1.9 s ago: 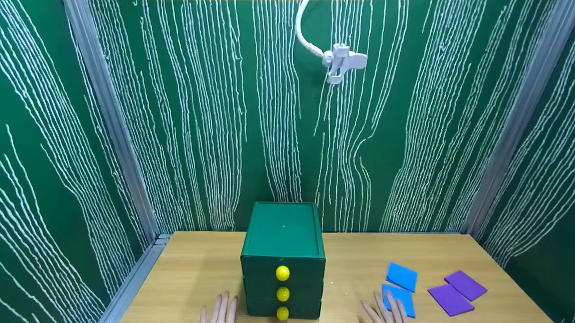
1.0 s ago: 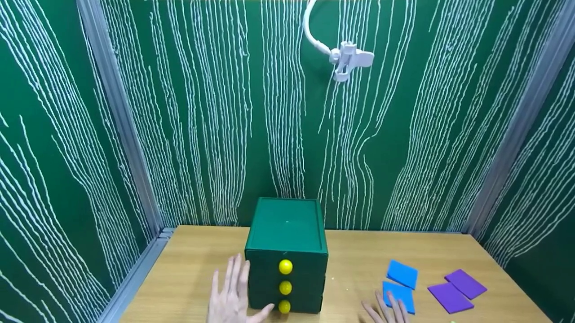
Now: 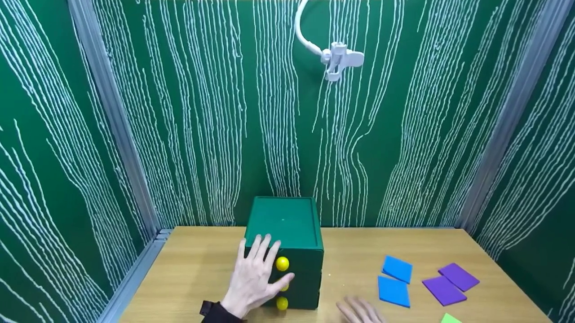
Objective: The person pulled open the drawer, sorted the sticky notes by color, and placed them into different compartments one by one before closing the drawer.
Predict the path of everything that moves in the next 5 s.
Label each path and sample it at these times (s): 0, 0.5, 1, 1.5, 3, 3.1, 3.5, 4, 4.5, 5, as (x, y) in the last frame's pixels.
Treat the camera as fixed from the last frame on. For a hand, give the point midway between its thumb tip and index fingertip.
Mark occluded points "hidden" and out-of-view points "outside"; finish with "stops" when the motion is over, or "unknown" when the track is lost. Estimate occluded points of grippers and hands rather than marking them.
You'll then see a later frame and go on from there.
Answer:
green top drawer with yellow knob: (284, 260) (284, 260) (282, 261) (284, 270) (282, 286) stops
green sticky note pad: (451, 319) (451, 319) (451, 319) (451, 319) (451, 319) (451, 319) (428, 322) outside (358, 273) (301, 266)
left hand: (298, 255) (284, 247) stops
right hand: (346, 315) (299, 282) (289, 271) (288, 288) (383, 318) (399, 314) unknown

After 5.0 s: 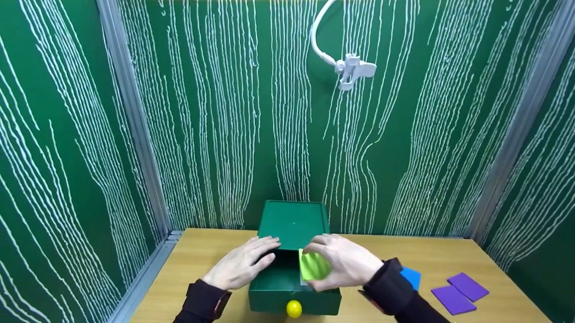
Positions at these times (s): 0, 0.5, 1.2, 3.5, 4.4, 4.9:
green sticky note pad: (314, 266) (299, 267) (289, 275) stops
green sticky note pad: hidden hidden hidden hidden (346, 270) (310, 267)
right hand: (318, 267) (306, 273) (338, 275) unknown

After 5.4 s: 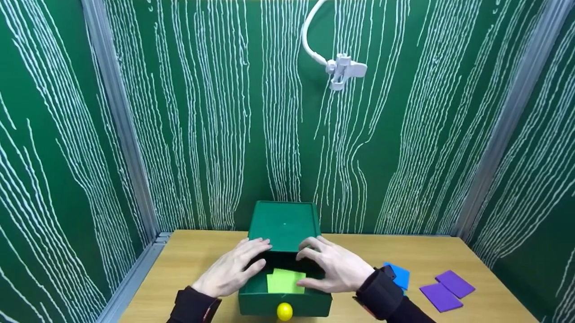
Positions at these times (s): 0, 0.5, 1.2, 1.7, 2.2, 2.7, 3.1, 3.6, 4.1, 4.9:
green top drawer with yellow knob: (285, 290) (285, 290) (285, 290) (285, 290) (285, 290) (285, 290) (285, 285) (285, 265) stops
left hand: (280, 253) (282, 263) stops
right hand: (311, 270) (350, 268) (411, 291) (422, 305) outside outside outside (307, 295) (298, 302) (292, 309)

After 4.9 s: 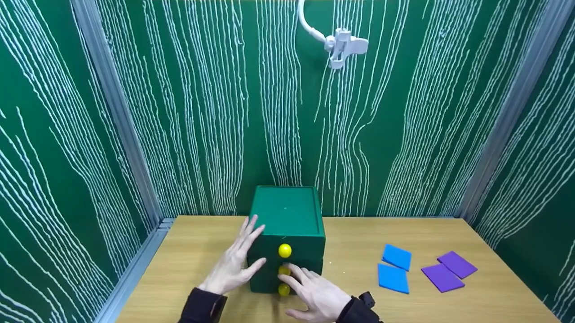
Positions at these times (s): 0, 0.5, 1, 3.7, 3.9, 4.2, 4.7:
green middle drawer with yellow knob: (285, 269) (284, 269) (284, 270) (285, 294) stops
blue sticky note pad: (394, 278) (394, 278) (394, 278) (394, 278) (394, 278) (391, 277) (382, 282)
left hand: (275, 241) (266, 244) (266, 250) (255, 250) stops

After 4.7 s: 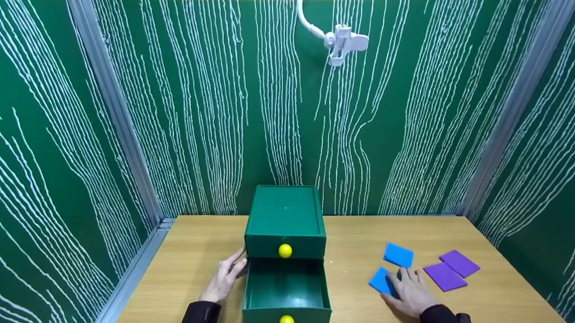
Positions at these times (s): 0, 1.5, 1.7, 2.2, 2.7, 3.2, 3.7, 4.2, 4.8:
blue sticky note pad: (384, 282) (354, 279) (338, 283) (304, 282) (292, 282) (291, 284) (289, 289) (290, 294) (290, 294)
right hand: (394, 284) (365, 280) (352, 285) (319, 287) (307, 286) (304, 287) (303, 285) (322, 284) (396, 268)

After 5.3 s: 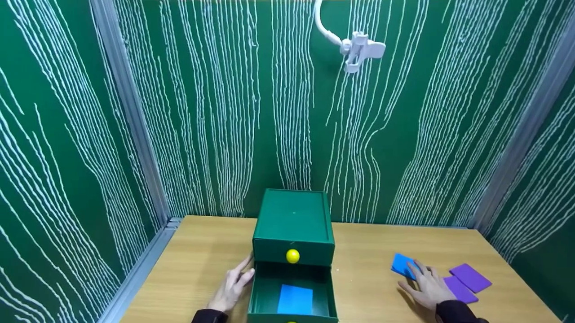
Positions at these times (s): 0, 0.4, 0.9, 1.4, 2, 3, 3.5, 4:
blue sticky note pad: (405, 266) (405, 265) (403, 271) (405, 282) (384, 279) (319, 287) (300, 290) (294, 289)
right hand: (413, 270) (415, 271) (416, 279) (422, 285) (403, 282) (338, 292) (319, 295) (314, 297)

